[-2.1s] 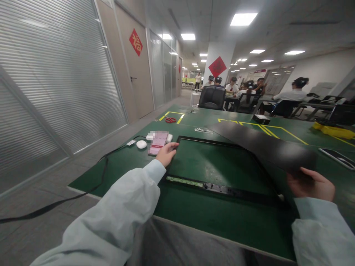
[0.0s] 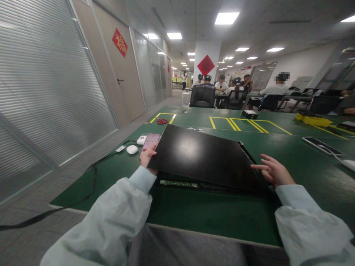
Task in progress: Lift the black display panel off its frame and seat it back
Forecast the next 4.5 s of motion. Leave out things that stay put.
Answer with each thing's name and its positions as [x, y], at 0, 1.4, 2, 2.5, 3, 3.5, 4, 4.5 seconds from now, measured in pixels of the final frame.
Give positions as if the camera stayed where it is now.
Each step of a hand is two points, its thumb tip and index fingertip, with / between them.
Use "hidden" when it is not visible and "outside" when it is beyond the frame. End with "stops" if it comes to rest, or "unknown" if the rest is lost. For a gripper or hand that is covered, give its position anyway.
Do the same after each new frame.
left hand: [155, 152]/[160, 143] [169, 159]/[170, 151] [171, 155]/[170, 149] [172, 155]/[171, 149] [172, 155]/[171, 149] stops

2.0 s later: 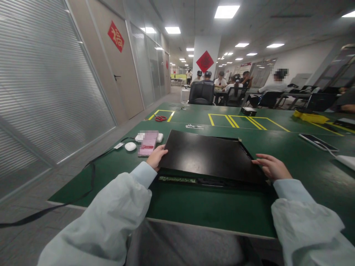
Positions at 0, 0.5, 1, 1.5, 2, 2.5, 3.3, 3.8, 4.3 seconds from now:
left hand: [170, 152]/[169, 146] [171, 152]/[170, 146] [171, 151]/[170, 146] [170, 152]/[172, 145] [170, 152]/[171, 144] [171, 152]/[171, 144] [170, 154]/[170, 149] [175, 158]/[169, 153] [173, 158]/[170, 153]

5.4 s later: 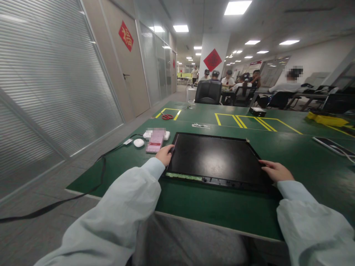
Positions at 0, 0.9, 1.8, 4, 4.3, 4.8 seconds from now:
black display panel: [214, 156] [214, 153] [214, 151] [237, 146] [252, 146] [272, 147]
left hand: [170, 155]/[176, 147] [174, 149]/[172, 140] [179, 147]/[179, 139] [180, 149]/[180, 144] [183, 153]/[182, 148] [183, 154]/[182, 150]
right hand: [260, 167]/[256, 163] [262, 169]/[256, 164] [263, 168]/[257, 164] [286, 162]/[287, 157] unknown

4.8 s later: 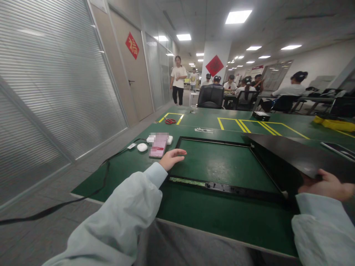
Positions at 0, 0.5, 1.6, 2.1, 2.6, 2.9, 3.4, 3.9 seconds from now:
black display panel: [279, 153] [301, 154] [291, 156] [270, 154] [246, 151] [230, 150] [216, 149] [213, 151]
left hand: [186, 159]/[185, 154] [187, 159]/[185, 154] [187, 160]/[185, 154] [186, 157]/[184, 153] [174, 142]/[179, 145] [174, 145]/[178, 143] [167, 147]/[171, 135] [166, 151]/[167, 140]

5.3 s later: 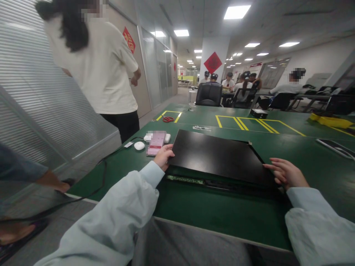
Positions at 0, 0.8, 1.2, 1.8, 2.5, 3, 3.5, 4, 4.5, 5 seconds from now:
left hand: [174, 156]/[173, 146] [179, 155]/[173, 147] [179, 156]/[173, 148] [177, 152]/[173, 146] [178, 154]/[173, 148] [179, 157]/[174, 154] [179, 160]/[175, 156] [179, 161]/[175, 157] [175, 161]/[176, 153] [175, 157]/[176, 148]
right hand: [269, 163]/[272, 161] [265, 164]/[269, 161] [266, 164]/[269, 162] [264, 167]/[264, 164] [264, 167]/[264, 166] [265, 167]/[265, 168] [265, 167]/[265, 168] [266, 167]/[266, 169] [269, 166]/[269, 167] [265, 170]/[262, 168]

